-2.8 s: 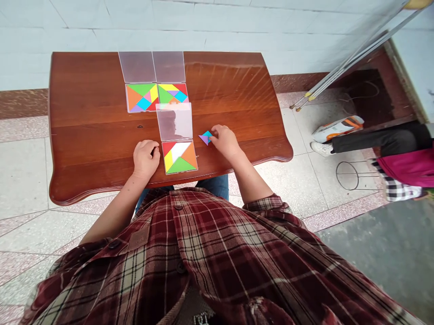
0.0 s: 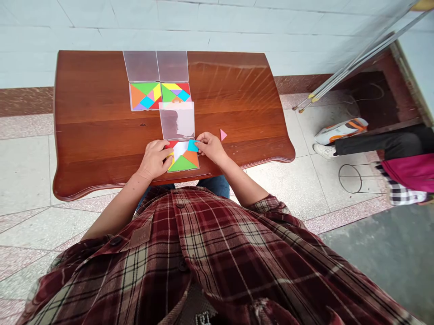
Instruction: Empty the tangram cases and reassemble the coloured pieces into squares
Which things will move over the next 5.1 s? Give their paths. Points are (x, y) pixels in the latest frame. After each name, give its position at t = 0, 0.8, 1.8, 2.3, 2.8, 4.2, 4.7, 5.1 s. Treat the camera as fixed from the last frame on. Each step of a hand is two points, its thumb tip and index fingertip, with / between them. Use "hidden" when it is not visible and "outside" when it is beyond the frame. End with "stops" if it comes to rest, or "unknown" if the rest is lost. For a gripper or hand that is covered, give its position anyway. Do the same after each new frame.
blue square tangram piece: (193, 145) (183, 146) (181, 148) stops
left hand: (171, 157)/(174, 156) (162, 149)/(166, 148) (162, 149)/(166, 150) (162, 149)/(166, 150) (162, 149)/(166, 151) (168, 154)/(174, 154) (168, 156)/(175, 155) (162, 152)/(170, 148)
right hand: (193, 144)/(198, 142) (187, 144)/(189, 142) (186, 151)/(185, 148) (183, 151)/(184, 146) (186, 152)/(184, 147) (188, 148)/(186, 144) (182, 159)/(178, 158) (207, 143)/(209, 139)

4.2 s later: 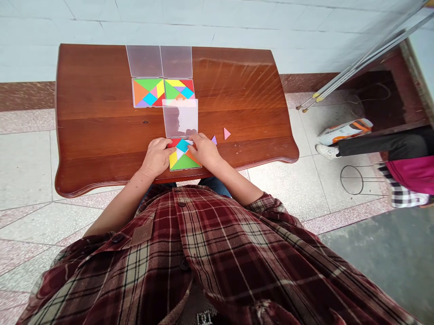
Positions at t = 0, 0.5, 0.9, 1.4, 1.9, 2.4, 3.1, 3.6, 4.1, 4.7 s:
small purple triangle piece: (214, 140) (214, 140) (213, 139) (212, 139) (210, 142) (213, 140) (180, 150) stops
left hand: (170, 152)/(176, 152) (170, 154)/(177, 153) (164, 150)/(172, 146) (158, 149)/(167, 144) (159, 150)/(167, 146) stops
right hand: (190, 146)/(188, 142) (184, 157)/(180, 156) (209, 141)/(212, 137) (208, 144)/(212, 140) (209, 141)/(214, 142) (212, 139)/(217, 142) (183, 149)/(187, 153) (181, 151)/(184, 155) (211, 134)/(210, 137) (223, 138)/(228, 134)

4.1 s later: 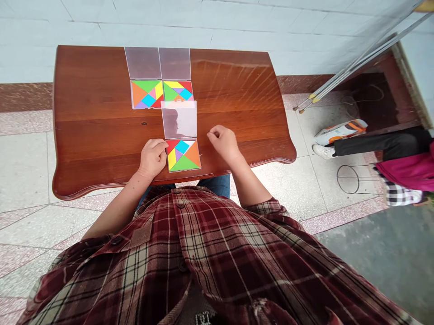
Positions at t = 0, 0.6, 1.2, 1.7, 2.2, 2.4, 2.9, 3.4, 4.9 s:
clear plastic tangram case: (181, 139) (181, 139) (181, 139) (181, 139) (181, 139) (181, 139) (181, 139) (181, 138) (214, 93)
small pink triangle piece: (225, 134) (224, 134) (192, 140) (189, 142) (189, 143) (189, 143) (213, 87) stops
left hand: (162, 151)/(169, 149) (161, 150)/(167, 149) (161, 150)/(168, 148) (161, 150)/(168, 149) (161, 150)/(168, 149) (161, 150)/(168, 149) (161, 150)/(167, 148) (167, 133)/(164, 121) (160, 105)/(162, 99)
right hand: (209, 135)/(208, 138) (221, 139)/(227, 135) (195, 139)/(193, 142) (188, 141)/(189, 144) (188, 142)/(186, 145) (186, 142)/(186, 144) (198, 137)/(193, 138) (202, 154)/(196, 152) (227, 106)/(224, 108)

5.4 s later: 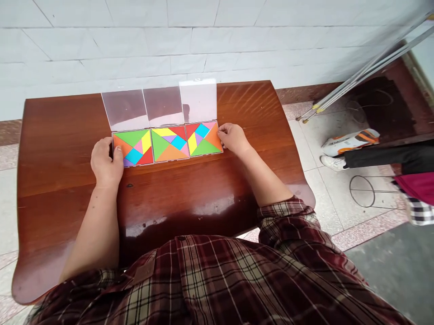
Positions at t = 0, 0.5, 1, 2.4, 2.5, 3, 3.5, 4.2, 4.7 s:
clear plastic tangram case: (131, 131) (132, 133) (133, 133) (136, 132) (136, 132) (144, 143) (152, 156) (167, 117) (167, 116)
clear plastic tangram case: (167, 126) (167, 126) (167, 126) (171, 128) (171, 128) (178, 149) (197, 174) (210, 181) (209, 182)
left hand: (120, 150)/(118, 141) (119, 153)/(118, 140) (118, 155)/(117, 138) (112, 149)/(110, 133) (109, 148)/(108, 133) (126, 162)/(122, 148) (149, 191)/(128, 166) (184, 148)/(159, 132) (166, 119)/(149, 109)
right hand: (220, 135)/(217, 135) (221, 134)/(217, 135) (220, 137)/(217, 134) (184, 164)/(180, 158) (183, 162)/(180, 158) (188, 181)/(185, 178) (204, 208)/(202, 203) (212, 218)/(210, 215) (212, 220)/(209, 218)

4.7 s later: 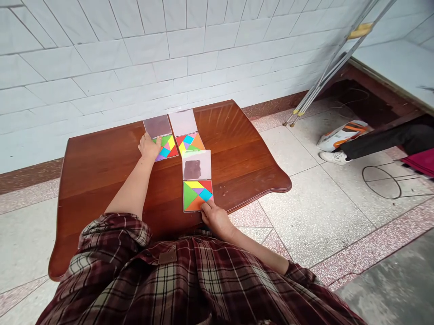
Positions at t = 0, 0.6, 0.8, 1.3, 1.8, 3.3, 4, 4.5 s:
left hand: (159, 138)/(148, 133) (148, 139)/(151, 133) (149, 140)/(152, 134) (165, 152)/(162, 143) (173, 163)/(158, 151) (171, 157)/(156, 144) (169, 155)/(155, 143) (181, 172)/(178, 165)
right hand: (203, 211)/(203, 212) (204, 213)/(203, 215) (204, 213)/(203, 214) (212, 200)/(209, 200) (210, 155)/(208, 147) (202, 148)/(203, 146) (204, 147)/(204, 142) (202, 172)/(205, 175)

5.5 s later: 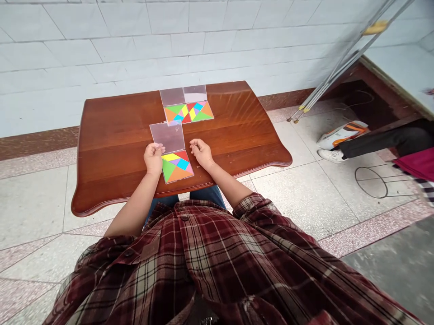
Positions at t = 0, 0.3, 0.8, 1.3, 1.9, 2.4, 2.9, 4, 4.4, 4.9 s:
blue square tangram piece: (183, 164) (183, 164) (183, 164) (184, 163) (189, 156) (198, 151) stops
small purple triangle piece: (176, 162) (176, 162) (176, 162) (176, 162) (176, 162) (176, 162) (176, 162) (202, 154) (210, 151) hidden
yellow parallelogram piece: (170, 157) (170, 157) (170, 157) (170, 157) (170, 157) (170, 157) (170, 157) (170, 157) (171, 156) (190, 146)
right hand: (192, 146)/(190, 144) (192, 146)/(191, 145) (188, 171)/(183, 165) (185, 169)/(186, 159) (190, 161)/(195, 161) (192, 159)/(188, 152) (180, 163)/(179, 158) (202, 151)/(200, 149) (179, 158)/(178, 157) (203, 146)/(198, 148)

